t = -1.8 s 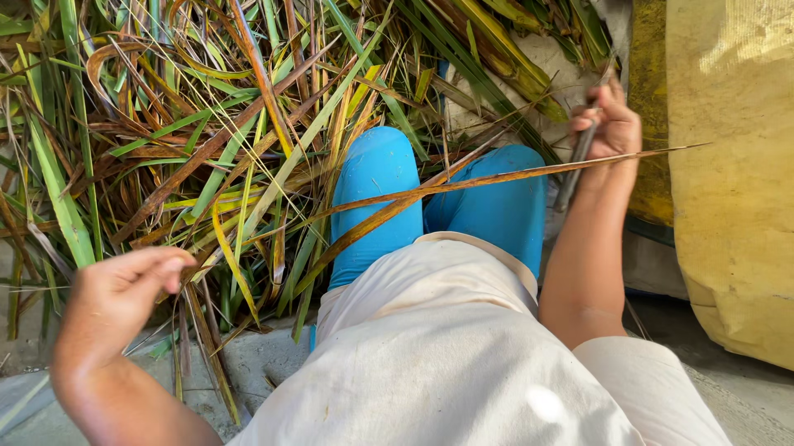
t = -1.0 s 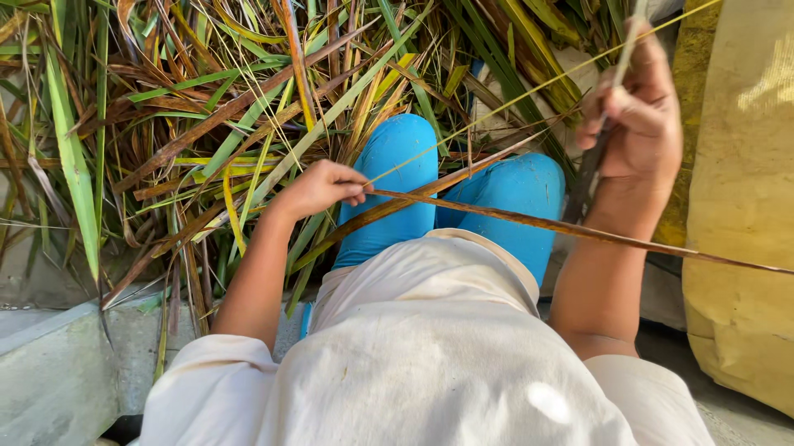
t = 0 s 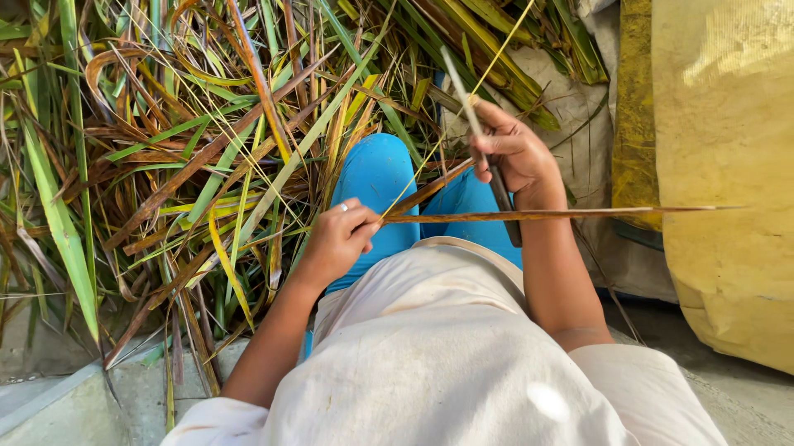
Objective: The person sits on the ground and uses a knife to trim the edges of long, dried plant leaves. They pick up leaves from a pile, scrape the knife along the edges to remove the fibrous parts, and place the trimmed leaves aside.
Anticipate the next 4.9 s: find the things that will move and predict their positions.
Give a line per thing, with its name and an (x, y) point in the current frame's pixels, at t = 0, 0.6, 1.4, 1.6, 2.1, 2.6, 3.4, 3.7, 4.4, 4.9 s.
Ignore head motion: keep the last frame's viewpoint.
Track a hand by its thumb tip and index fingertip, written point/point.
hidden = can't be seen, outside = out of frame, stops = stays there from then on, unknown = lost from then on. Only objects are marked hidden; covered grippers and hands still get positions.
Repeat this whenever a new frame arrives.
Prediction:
knife with dark handle: (481, 142) (557, 113) (499, 134) (521, 120) (446, 166) (526, 118) (510, 127) (503, 127) (456, 175) (459, 187)
thin yellow leaf midrib: (457, 114) (450, 122) (473, 112) (471, 114) (431, 97) (430, 103) (485, 114) (488, 106) (429, 88) (447, 88)
left hand: (377, 224)/(379, 232) (322, 255)/(325, 255) (379, 222)/(378, 229) (364, 236)/(362, 242) (378, 210)/(379, 211) (379, 213)/(384, 212) (403, 219)/(410, 218) (397, 217)/(405, 217) (379, 199)/(388, 201) (383, 206)/(391, 212)
right hand: (477, 143)/(470, 99) (549, 76)/(546, 23) (498, 134)/(483, 81) (518, 120)/(504, 69) (447, 171)/(424, 122) (501, 119)/(484, 97) (470, 129)/(466, 107) (471, 120)/(473, 132) (452, 157)/(428, 135) (442, 171)/(425, 132)

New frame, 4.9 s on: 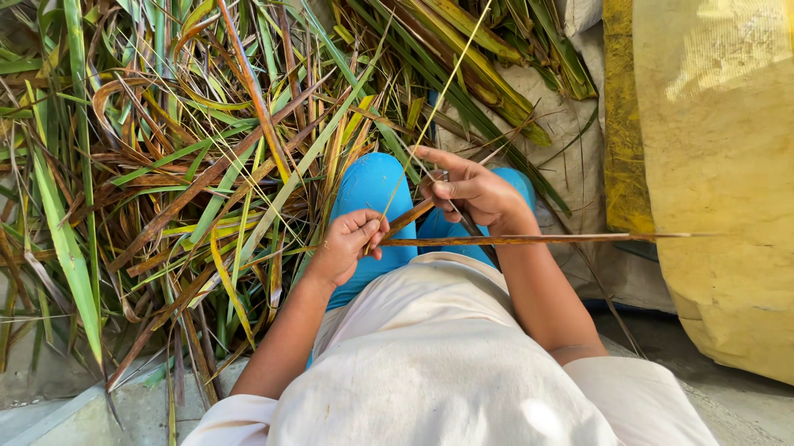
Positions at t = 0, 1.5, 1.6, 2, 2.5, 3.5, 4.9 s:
knife with dark handle: (452, 201) hidden hidden hidden (620, 167) (535, 107) (521, 102)
thin yellow leaf midrib: (437, 105) hidden hidden (259, 191) hidden hidden hidden
long brown leaf strip: (527, 239) (527, 239) (527, 239) (527, 239) (527, 239) (421, 141) hidden
left hand: (378, 221)/(386, 226) (220, 250)/(228, 251) (219, 247)/(228, 249) (277, 221)/(276, 221) (316, 246)/(313, 246) (289, 239)/(285, 248) unknown

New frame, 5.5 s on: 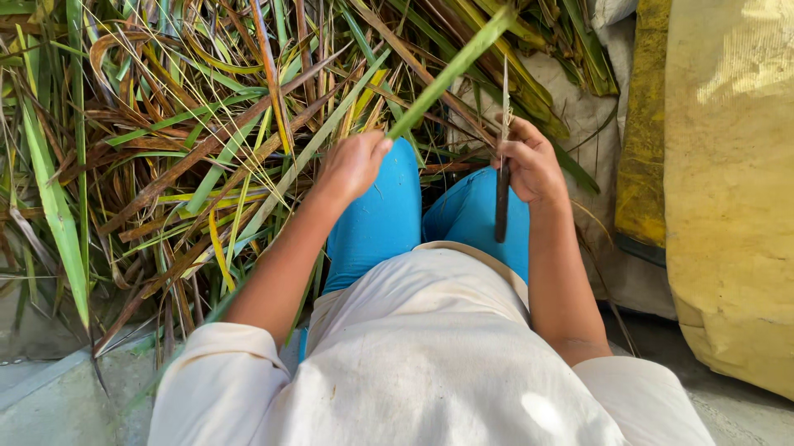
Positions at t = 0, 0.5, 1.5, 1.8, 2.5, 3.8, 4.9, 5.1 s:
knife with dark handle: (504, 151) (463, 172) (472, 169) (447, 192) (447, 191) (490, 142) (462, 184) (482, 172)
long green leaf: (391, 134) (394, 190) (373, 209) (352, 227) (355, 229) (479, 81) (463, 87) (480, 89)
left hand: (388, 139)/(382, 148) (424, 170)/(416, 162) (406, 167)/(410, 175) (399, 163)/(403, 159) (403, 162)/(404, 172) (467, 191)/(473, 201) (422, 179)/(430, 177) (419, 209)/(426, 210)
right hand: (496, 146)/(498, 119) (453, 153)/(456, 159) (457, 150)/(452, 127) (429, 166)/(418, 153) (426, 166)/(420, 152) (477, 131)/(462, 129) (448, 175)/(444, 142) (473, 150)/(473, 117)

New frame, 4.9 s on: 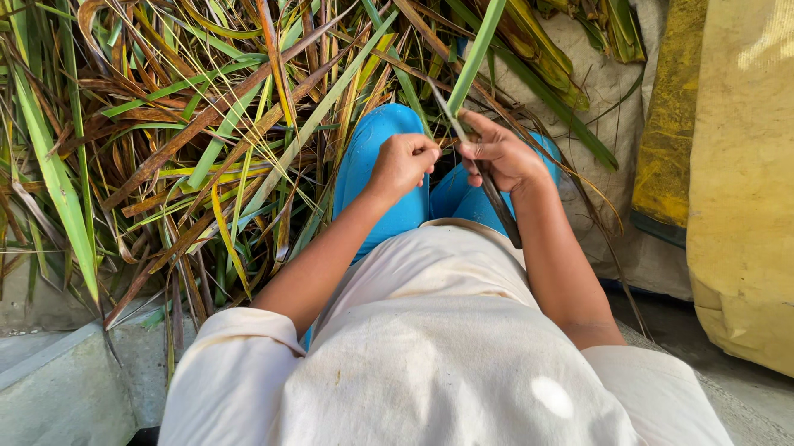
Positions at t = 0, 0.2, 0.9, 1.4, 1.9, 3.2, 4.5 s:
knife with dark handle: (474, 159) (495, 145) (501, 109) (473, 118) (509, 110) (559, 95) (460, 131)
long green leaf: (478, 52) (496, 54) (477, 92) (458, 86) (472, 88) (410, 54) (509, 37)
curled green leaf strip: hidden hidden (471, 160) (533, 223) (596, 238) (481, 239) (481, 239)
left hand: (432, 153)/(440, 151) (428, 185)/(435, 186) (401, 171)/(415, 174) (402, 157)/(406, 152) (366, 181)/(376, 184) (337, 159)/(354, 146) (406, 129)/(413, 119)
right hand: (459, 149)/(455, 113) (486, 122)/(487, 86) (496, 102)/(511, 51) (464, 121)/(478, 58) (500, 107)/(522, 52) (553, 80)/(562, 25) (448, 113)/(437, 75)

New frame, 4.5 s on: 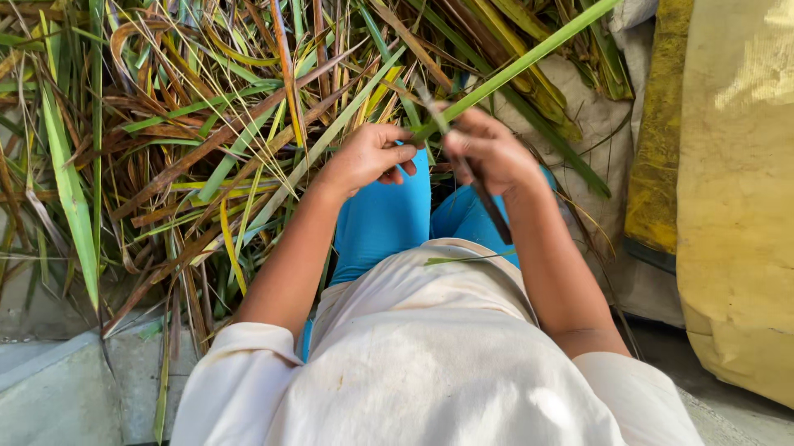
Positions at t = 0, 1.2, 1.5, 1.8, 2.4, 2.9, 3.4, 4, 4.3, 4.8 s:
knife with dark handle: (462, 155) (451, 163) (465, 149) (486, 135) (451, 170) (491, 141) (471, 160) (592, 127) (472, 173) (582, 155)
long green leaf: (509, 72) (490, 71) (474, 70) (483, 90) (455, 112) (451, 155) (459, 141) (499, 221) stops
left hand: (411, 152)/(417, 143) (405, 158)/(411, 148) (387, 181)/(395, 171) (358, 203)/(367, 187) (416, 156)/(423, 160) (362, 209)/(366, 209) (419, 166)/(423, 166) (354, 179)/(360, 183) (426, 169)/(440, 167) (250, 167)/(251, 160)
right hand: (451, 138)/(441, 103) (439, 162)/(429, 122) (456, 141)/(450, 106) (476, 128)/(478, 90) (441, 165)/(445, 121) (480, 139)/(490, 94) (465, 164)/(466, 119) (589, 109)/(611, 51) (477, 177)/(457, 129) (584, 133)/(586, 88)

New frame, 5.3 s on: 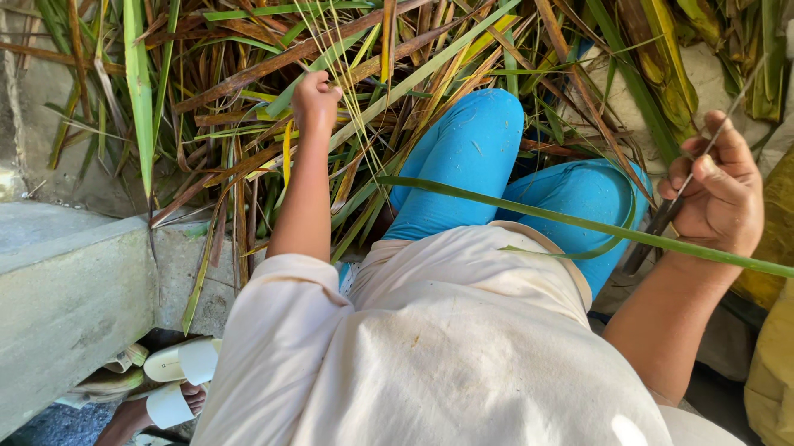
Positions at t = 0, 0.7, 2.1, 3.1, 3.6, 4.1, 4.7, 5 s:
knife with dark handle: (695, 171) (699, 193) (663, 157) (606, 162) (589, 162) (643, 130) (564, 168) (559, 168)
long green leaf: (571, 222) (431, 53) hidden hidden hidden hidden hidden hidden
long green leaf: hidden hidden (438, 55) (574, 117) (538, 134) (494, 150) (505, 137) (386, 186)
left hand: (337, 91)/(327, 76) (421, 20)/(418, 26) (605, 116)/(611, 113) (582, 126)/(569, 117) (577, 111)/(581, 118) (523, 140)/(526, 135) (544, 122)/(533, 139) (529, 124)/(525, 140)
right hand: (698, 160)/(711, 116) (704, 170)/(729, 152) (657, 147)/(669, 144) (616, 129)/(611, 113) (579, 144)/(595, 105) (638, 97)/(666, 55) (562, 148)/(555, 112) (552, 133)/(548, 112)

